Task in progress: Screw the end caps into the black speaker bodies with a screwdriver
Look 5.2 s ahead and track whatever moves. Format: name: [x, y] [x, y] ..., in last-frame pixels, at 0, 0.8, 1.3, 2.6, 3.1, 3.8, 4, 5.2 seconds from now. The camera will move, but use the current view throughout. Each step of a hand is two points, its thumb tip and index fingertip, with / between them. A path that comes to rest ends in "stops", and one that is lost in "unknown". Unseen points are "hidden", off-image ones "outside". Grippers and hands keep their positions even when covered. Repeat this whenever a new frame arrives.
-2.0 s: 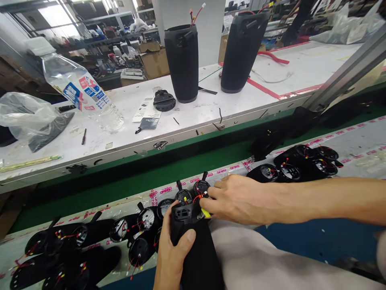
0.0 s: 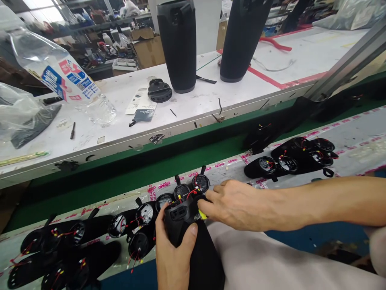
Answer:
yellow and black hand tool: [203, 214] [203, 214] [203, 220] [211, 199] [214, 199] [214, 188] [217, 184] [219, 179]
left hand: [188, 219]/[168, 204] [188, 218]/[167, 203] [189, 218]/[164, 207] [177, 215]/[166, 200] [195, 214]/[171, 197] [194, 211]/[181, 194] [196, 210]/[181, 194] [199, 211]/[185, 193]
right hand: [213, 207]/[210, 210] [216, 205]/[210, 209] [217, 208]/[212, 212] [208, 196]/[202, 195] [213, 195]/[205, 195] [205, 191]/[200, 190] [206, 189]/[203, 188] [208, 187]/[201, 187]

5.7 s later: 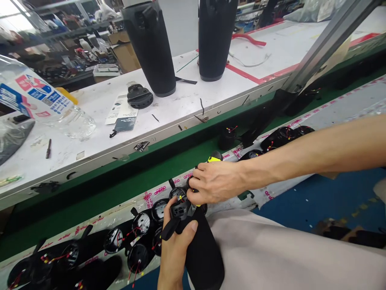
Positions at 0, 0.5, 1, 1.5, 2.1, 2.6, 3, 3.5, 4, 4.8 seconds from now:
black fabric-covered speaker body: [200, 246] [200, 246] [195, 245] [192, 249] [193, 245] [195, 241] [194, 242] [196, 243] [193, 247] [199, 239]
yellow and black hand tool: [205, 179] [208, 180] [201, 199] [200, 216] [208, 224] [209, 219] [206, 207] [206, 215] [199, 227] [206, 205]
left hand: [192, 216]/[176, 198] [195, 217]/[175, 196] [179, 216]/[168, 203] [177, 227]/[167, 217] [195, 239]/[168, 230] [169, 236]/[162, 217] [175, 229]/[160, 217] [179, 224]/[168, 212] [177, 231]/[168, 219] [195, 220]/[177, 210]
right hand: [197, 192]/[193, 192] [200, 190]/[197, 190] [201, 193]/[199, 192] [190, 233]/[190, 216] [208, 256]/[192, 212] [203, 236]/[190, 219] [199, 229]/[193, 211] [198, 242]/[193, 214] [200, 231]/[200, 228] [202, 212]/[201, 210]

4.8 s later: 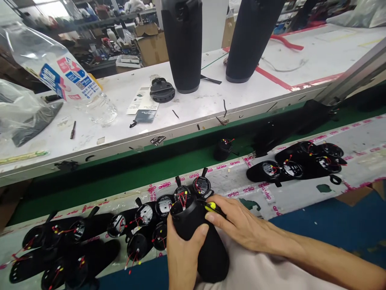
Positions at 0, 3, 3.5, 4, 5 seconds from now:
black fabric-covered speaker body: [202, 241] [238, 160] [252, 164] [271, 186] hidden
yellow and black hand tool: [213, 209] [262, 156] [283, 160] [314, 170] [236, 226]
black fabric-covered speaker body: hidden hidden [221, 216] [215, 204] [237, 202]
right hand: [209, 215]/[207, 213] [252, 161]/[255, 159] [269, 166]/[274, 165] [298, 186]/[295, 177] [236, 225]/[237, 222]

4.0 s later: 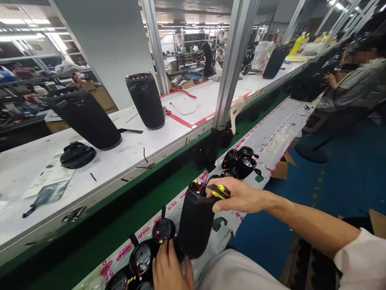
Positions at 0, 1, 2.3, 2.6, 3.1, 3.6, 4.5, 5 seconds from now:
black fabric-covered speaker body: [197, 220] hidden outside outside outside outside outside outside
yellow and black hand tool: [218, 191] [180, 287] hidden hidden hidden outside [176, 276] [171, 268]
right hand: [212, 211]/[212, 201] [178, 287]/[183, 278] [184, 286]/outside [185, 281]/[180, 287] [182, 275]/[179, 282] [170, 289]/[173, 283] [171, 289]/[176, 275] [166, 284]/[175, 277]

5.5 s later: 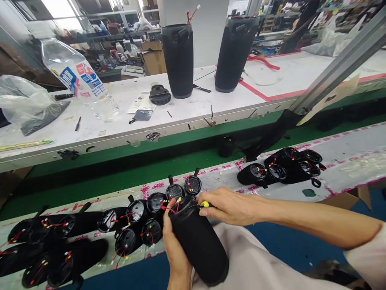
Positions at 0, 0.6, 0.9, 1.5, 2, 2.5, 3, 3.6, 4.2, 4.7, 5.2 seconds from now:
black fabric-covered speaker body: [199, 242] [196, 240] [200, 241] [200, 241] [201, 241] [199, 242] [197, 241] [192, 239] [186, 240] stops
yellow and black hand tool: [206, 205] [206, 209] [204, 214] [205, 215] [206, 216] [240, 200] [229, 193] [201, 203] [192, 219] [188, 220] [186, 221]
left hand: [165, 214]/[175, 200] [178, 227]/[174, 197] [182, 216]/[183, 197] [184, 217]/[183, 197] [199, 225]/[184, 198] [194, 215]/[174, 206] [192, 221]/[179, 201] [180, 218]/[172, 201] [177, 217]/[161, 205] [178, 214]/[156, 209] [178, 216]/[156, 211]
right hand: [200, 212]/[202, 210] [201, 217]/[203, 209] [204, 216]/[209, 208] [207, 211]/[210, 209] [216, 206]/[213, 208] [221, 210]/[215, 212] [205, 207]/[206, 208] [194, 209]/[199, 202] [192, 221]/[197, 221] [202, 225]/[201, 229] [197, 229]/[199, 232]

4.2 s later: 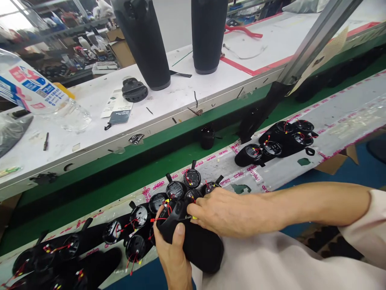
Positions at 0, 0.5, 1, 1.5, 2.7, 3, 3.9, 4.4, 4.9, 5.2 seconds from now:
black fabric-covered speaker body: [192, 238] [191, 238] [192, 238] [192, 239] [202, 237] [202, 235] stops
yellow and black hand tool: [195, 217] [191, 219] [189, 220] [195, 210] [202, 200] [201, 200] [200, 198] stops
left hand: [179, 219]/[162, 207] [180, 215]/[158, 213] [180, 216]/[158, 215] [168, 223]/[163, 211] [192, 206]/[178, 197] [191, 205]/[178, 197] [189, 205]/[176, 197] [186, 206]/[173, 197] [189, 205]/[174, 196] [190, 205]/[175, 196]
right hand: [195, 220]/[200, 218] [206, 220]/[206, 225] [202, 225]/[204, 228] [195, 216]/[198, 215] [201, 205]/[207, 195] [200, 203]/[206, 194] [202, 195]/[204, 191] [199, 200]/[204, 193] stops

